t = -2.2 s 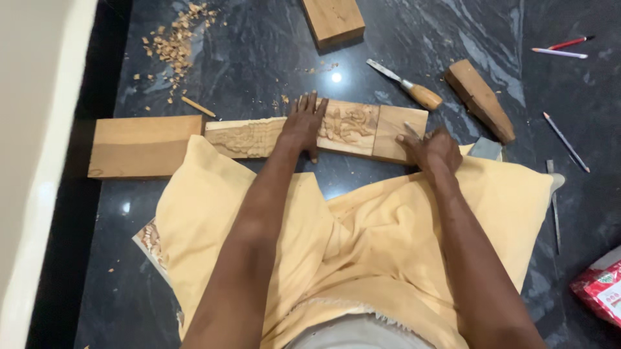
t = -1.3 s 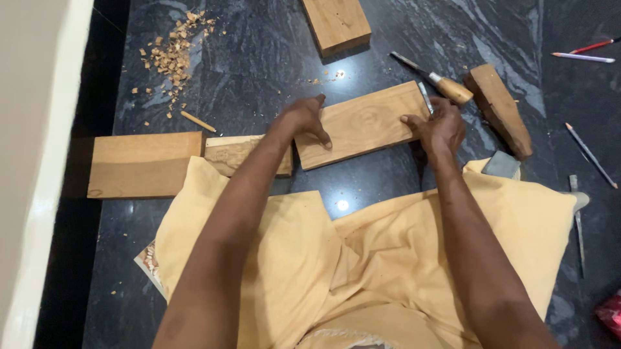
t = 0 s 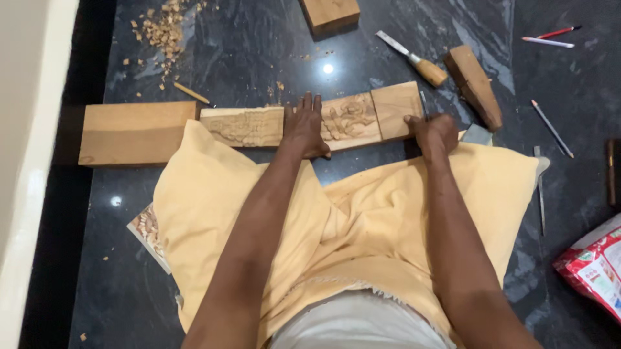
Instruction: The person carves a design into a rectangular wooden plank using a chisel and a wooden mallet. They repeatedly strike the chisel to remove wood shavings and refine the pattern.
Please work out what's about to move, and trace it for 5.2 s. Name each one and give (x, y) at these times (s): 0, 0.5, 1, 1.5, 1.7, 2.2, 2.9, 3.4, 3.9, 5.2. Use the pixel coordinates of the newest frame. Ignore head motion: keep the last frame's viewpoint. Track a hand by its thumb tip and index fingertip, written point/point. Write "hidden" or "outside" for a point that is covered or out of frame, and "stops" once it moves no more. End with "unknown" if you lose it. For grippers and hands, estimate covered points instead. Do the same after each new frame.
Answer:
wide wooden plank with carved relief: (361, 119) (351, 132) (350, 133) (352, 137) (354, 141) (355, 140) (350, 129) (351, 140) (351, 151) (354, 139)
small thin carving tool: (424, 109) (415, 130) (416, 132) (416, 138) (419, 144) (421, 146) (429, 123) (397, 152) (384, 171) (443, 126)
left hand: (328, 158)/(316, 93) (312, 158)/(299, 103) (293, 158)/(277, 108) (313, 142)/(302, 96) (336, 141)/(312, 98) (334, 127)/(307, 96) (315, 137)/(324, 134) (342, 160)/(328, 101) (366, 191)/(335, 124) (361, 155)/(329, 99)
right hand: (407, 118)/(422, 129) (396, 139)/(415, 148) (395, 143)/(414, 153) (398, 146)/(416, 158) (401, 153)/(423, 164) (404, 152)/(426, 161) (424, 123)/(423, 135) (400, 155)/(395, 143) (382, 172)/(377, 160) (443, 115)/(453, 103)

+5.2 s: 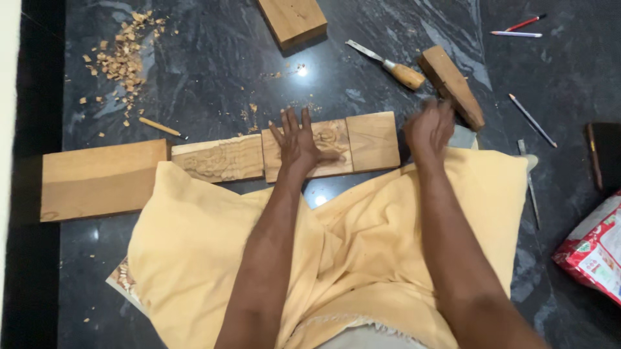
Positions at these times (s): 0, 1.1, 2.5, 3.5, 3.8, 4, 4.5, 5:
flat chisel with wooden handle: (387, 65) (413, 148) (410, 150) (411, 155) stops
wooden block mallet: (452, 85) (452, 85) (544, 211) (480, 150) (480, 147) (496, 149) (473, 155) (499, 171)
left hand: (342, 160)/(302, 108) (450, 160)/(466, 115) (455, 161)/(454, 131) (455, 166)/(456, 137) (452, 165)/(457, 140) (448, 160)/(456, 140) (448, 162)/(453, 147) (446, 163)/(457, 146)
right hand: (417, 111)/(425, 98) (478, 89)/(485, 85) (563, 222)/(547, 234) (485, 211)/(519, 179) (479, 200)/(507, 165) (493, 196)/(554, 168) (480, 204)/(504, 171) (484, 205)/(520, 172)

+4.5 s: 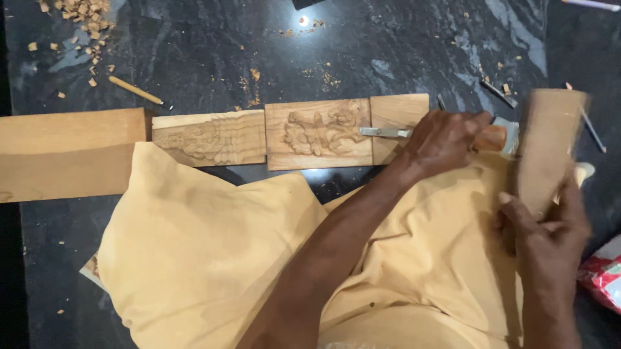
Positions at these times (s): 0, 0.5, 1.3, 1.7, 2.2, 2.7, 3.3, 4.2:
flat chisel with wooden handle: (435, 135) (434, 135) (428, 133) (464, 142) (433, 133) (434, 132) (431, 130) (438, 131)
wooden block mallet: (545, 160) (587, 187) (518, 170) (574, 189) (573, 190) (572, 190) (563, 177) (566, 173)
left hand: (469, 144)/(478, 129) (467, 146)/(482, 128) (460, 148)/(478, 125) (506, 153)/(531, 144) (473, 145)/(484, 129) (468, 141)/(480, 127) (458, 137)/(474, 125) (473, 137)/(489, 132)
right hand: (503, 198)/(537, 164) (508, 200)/(557, 168) (479, 217)/(532, 178) (525, 217)/(590, 189) (523, 216)/(583, 189) (520, 203)/(591, 193) (504, 202)/(568, 174) (513, 210)/(574, 178)

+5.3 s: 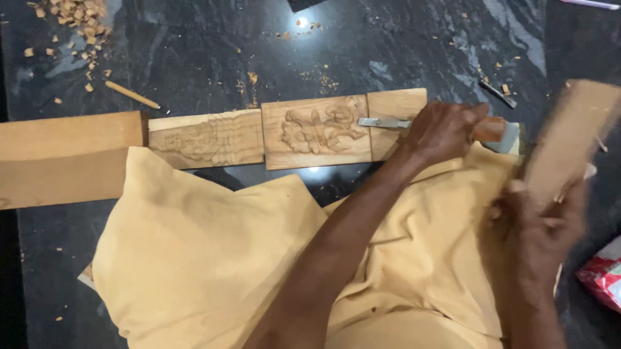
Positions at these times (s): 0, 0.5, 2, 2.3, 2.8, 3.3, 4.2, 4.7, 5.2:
flat chisel with wooden handle: (433, 126) (427, 118) (430, 113) (429, 114) (426, 110) (425, 103) (433, 113) (433, 112) (451, 110)
wooden block mallet: (565, 150) (524, 146) (535, 126) (546, 122) (542, 116) (543, 111) (574, 119) (541, 117) (574, 116)
left hand: (465, 129)/(480, 114) (464, 125)/(475, 104) (460, 115)/(483, 81) (461, 115)/(481, 83) (455, 112)/(470, 95) (468, 98)/(477, 83) (469, 116)/(483, 93) (463, 112)/(479, 95) (485, 116)/(506, 89)
right hand: (512, 186)/(564, 155) (485, 191)/(538, 147) (502, 173)/(549, 133) (507, 161)/(543, 122) (502, 151)/(534, 116) (502, 155)/(554, 119) (526, 150)/(580, 125) (506, 156)/(541, 121) (526, 155)/(574, 128)

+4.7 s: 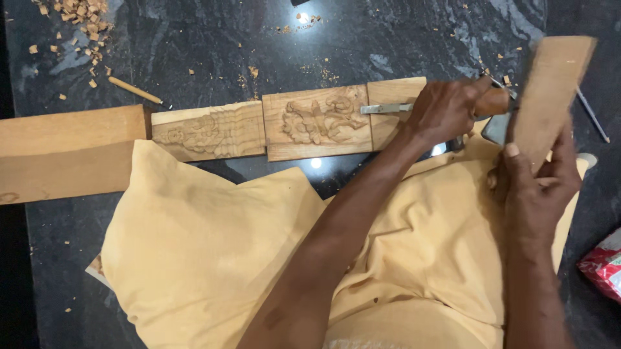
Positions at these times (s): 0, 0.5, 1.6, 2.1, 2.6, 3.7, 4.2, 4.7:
flat chisel with wooden handle: (436, 106) (454, 104) (432, 106) (442, 108) (424, 111) (437, 98) (435, 100) (430, 92)
wooden block mallet: (545, 109) (579, 108) (553, 111) (566, 113) (516, 131) (575, 149) (539, 103) (540, 86)
left hand: (467, 106)/(483, 88) (489, 109)/(510, 81) (462, 114)/(473, 94) (475, 118)/(497, 103) (456, 129)/(463, 106) (469, 94)/(484, 72) (464, 90)/(482, 75) (464, 85)/(477, 57)
right hand: (510, 149)/(546, 113) (530, 148)/(579, 120) (503, 158)/(546, 123) (519, 155)/(575, 121) (480, 173)/(535, 143) (536, 168)/(569, 155) (506, 151)/(541, 106) (508, 137)/(542, 97)

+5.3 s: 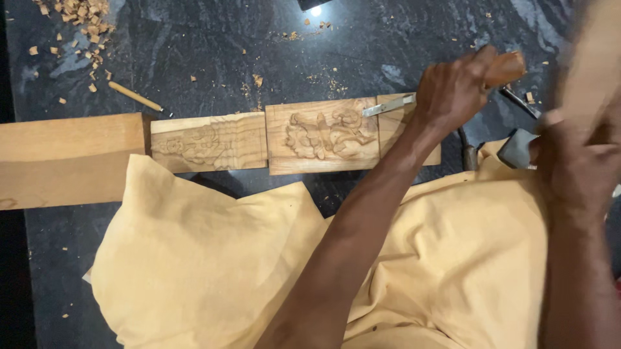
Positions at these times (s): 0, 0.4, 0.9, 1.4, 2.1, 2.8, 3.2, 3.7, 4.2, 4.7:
flat chisel with wooden handle: (444, 89) (440, 80) (432, 73) (423, 73) (444, 86) (437, 80) (432, 76) (430, 74) (424, 74) (421, 69)
wooden block mallet: (592, 73) (594, 63) (557, 55) (525, 53) (591, 59) (590, 59) (543, 51) (535, 44) (542, 38) (561, 32)
left hand: (474, 78)/(486, 58) (474, 64)/(477, 44) (467, 54)/(462, 21) (457, 46)/(456, 9) (505, 80)/(489, 55) (473, 66)/(478, 45) (474, 63)/(471, 43) (466, 59)/(465, 37) (462, 55)/(460, 34) (454, 49)/(452, 25)
right hand: (549, 112)/(584, 87) (536, 97)/(596, 60) (526, 94)/(537, 58) (510, 97)/(547, 41) (558, 94)/(556, 96) (538, 108)/(569, 73) (529, 111)/(550, 80) (529, 104)/(556, 51) (515, 93)/(542, 50) (521, 78)/(550, 36)

